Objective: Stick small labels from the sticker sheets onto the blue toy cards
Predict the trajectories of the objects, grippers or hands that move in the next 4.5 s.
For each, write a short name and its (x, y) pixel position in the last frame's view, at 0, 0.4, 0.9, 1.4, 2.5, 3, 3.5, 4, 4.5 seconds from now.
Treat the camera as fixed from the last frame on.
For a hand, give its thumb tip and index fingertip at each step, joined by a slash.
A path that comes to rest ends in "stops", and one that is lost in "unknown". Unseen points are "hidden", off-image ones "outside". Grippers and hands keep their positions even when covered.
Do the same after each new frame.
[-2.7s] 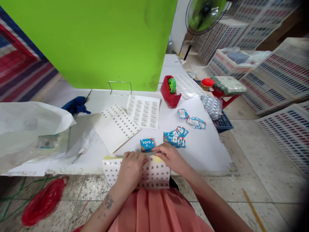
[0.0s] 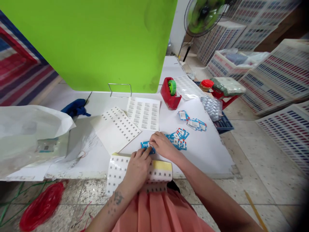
sticker sheet with yellow strip: (140, 173) (141, 175) (140, 175) (141, 175) (144, 176) (150, 174) stops
blue toy card: (147, 146) (148, 147) (154, 143) (172, 138) (170, 139) hidden hidden hidden hidden
left hand: (149, 161)/(151, 159) (148, 167)/(151, 166) (148, 168)/(149, 169) (144, 165)/(147, 167) (139, 159)/(141, 164) (148, 164)/(153, 159) (151, 163)/(153, 158) stops
right hand: (151, 142)/(151, 144) (151, 145)/(152, 144) (157, 143)/(156, 137) (174, 141)/(172, 138) (157, 159)/(153, 161) (153, 141)/(153, 143) stops

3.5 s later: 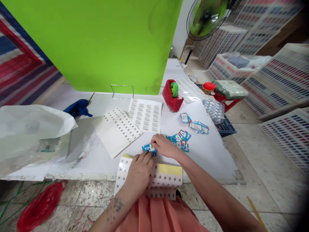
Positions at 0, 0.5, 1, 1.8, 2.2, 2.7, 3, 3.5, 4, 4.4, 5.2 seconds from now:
blue toy card: (149, 149) (149, 149) (149, 149) (150, 147) (150, 147) (149, 146) (150, 146) (164, 141) (171, 143) (171, 143) hidden
left hand: (152, 166)/(154, 161) (153, 165)/(155, 161) (152, 164)/(154, 161) (148, 172)/(153, 170) (147, 170)/(151, 169) (148, 166)/(152, 162) (147, 166)/(152, 163) (147, 166)/(149, 169) (143, 162)/(147, 165) (142, 161)/(146, 165) (147, 165)/(153, 162)
right hand: (154, 143)/(153, 146) (153, 143)/(153, 146) (153, 143)/(152, 146) (152, 146)/(154, 146) (152, 146)/(153, 146) (152, 145)/(152, 145) (152, 145)/(151, 139) (167, 139)/(164, 140) (155, 160)/(150, 158) (156, 164)/(150, 161) (154, 146)/(153, 146)

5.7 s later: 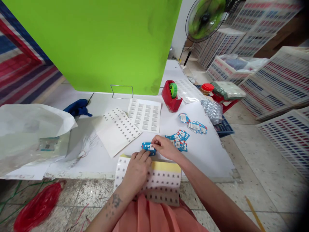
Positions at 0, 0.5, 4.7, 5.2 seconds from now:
right hand: (153, 145)/(152, 145) (153, 145)/(152, 145) outside outside

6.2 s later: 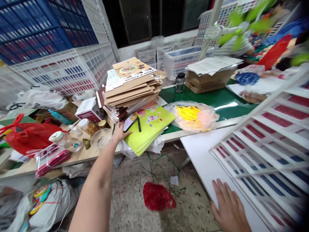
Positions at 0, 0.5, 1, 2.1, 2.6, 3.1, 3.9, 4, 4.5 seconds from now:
black smartphone: (129, 122) (130, 121) (133, 130) hidden hidden outside outside outside hidden
left hand: (131, 132)/(124, 122) (130, 128)/(122, 120) (133, 138)/(132, 137) unknown

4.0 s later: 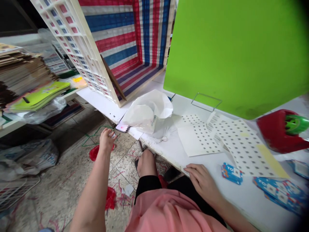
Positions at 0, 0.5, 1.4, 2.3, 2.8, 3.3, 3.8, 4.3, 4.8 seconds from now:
black smartphone: (123, 127) (125, 126) (123, 126) (120, 128) (111, 152) (141, 130) (144, 123) (145, 134) (152, 136)
left hand: (109, 130)/(108, 127) (127, 130)/(125, 125) (114, 135)/(112, 134) (113, 130)/(115, 127) (101, 158)/(103, 154) (129, 135)/(132, 132) (132, 128)/(137, 124) (135, 135)/(138, 132) (140, 137)/(138, 132)
right hand: (192, 174)/(184, 169) (191, 174)/(184, 169) (192, 174)/(184, 169) (192, 174)/(185, 169) (192, 174)/(185, 170) (192, 175)/(186, 171) (191, 174)/(188, 173) stops

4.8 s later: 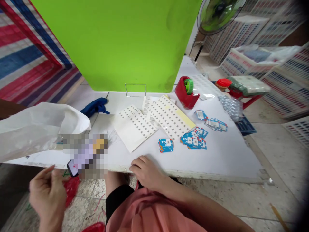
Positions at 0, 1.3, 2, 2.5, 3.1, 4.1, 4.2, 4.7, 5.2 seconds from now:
sticker sheet with yellow strip: (171, 117) (171, 117) (171, 117) (171, 117) (171, 117) (171, 117) (171, 117) (169, 117) (166, 159)
stack of blue toy cards: (166, 145) (166, 145) (166, 145) (166, 145) (166, 146) (154, 149) (155, 149) (155, 149) hidden
half-used white sticker sheet: (134, 128) (134, 128) (134, 128) (134, 128) (134, 128) (123, 116) (122, 116) (120, 117) (120, 117)
left hand: (61, 171)/(57, 167) (150, 176)/(150, 178) (140, 158)/(138, 162) (140, 160)/(139, 162) (141, 163)/(139, 169) (139, 129)/(139, 124) (141, 134)/(143, 128) (133, 155)/(138, 148) (122, 160)/(108, 139)
right hand: (134, 172)/(132, 172) (169, 180)/(171, 187) (168, 165)/(166, 171) (166, 158)/(165, 149) (163, 153)/(159, 140) (157, 150)/(155, 136) (168, 130)/(167, 121) (180, 113)/(179, 112) (185, 149)/(180, 149)

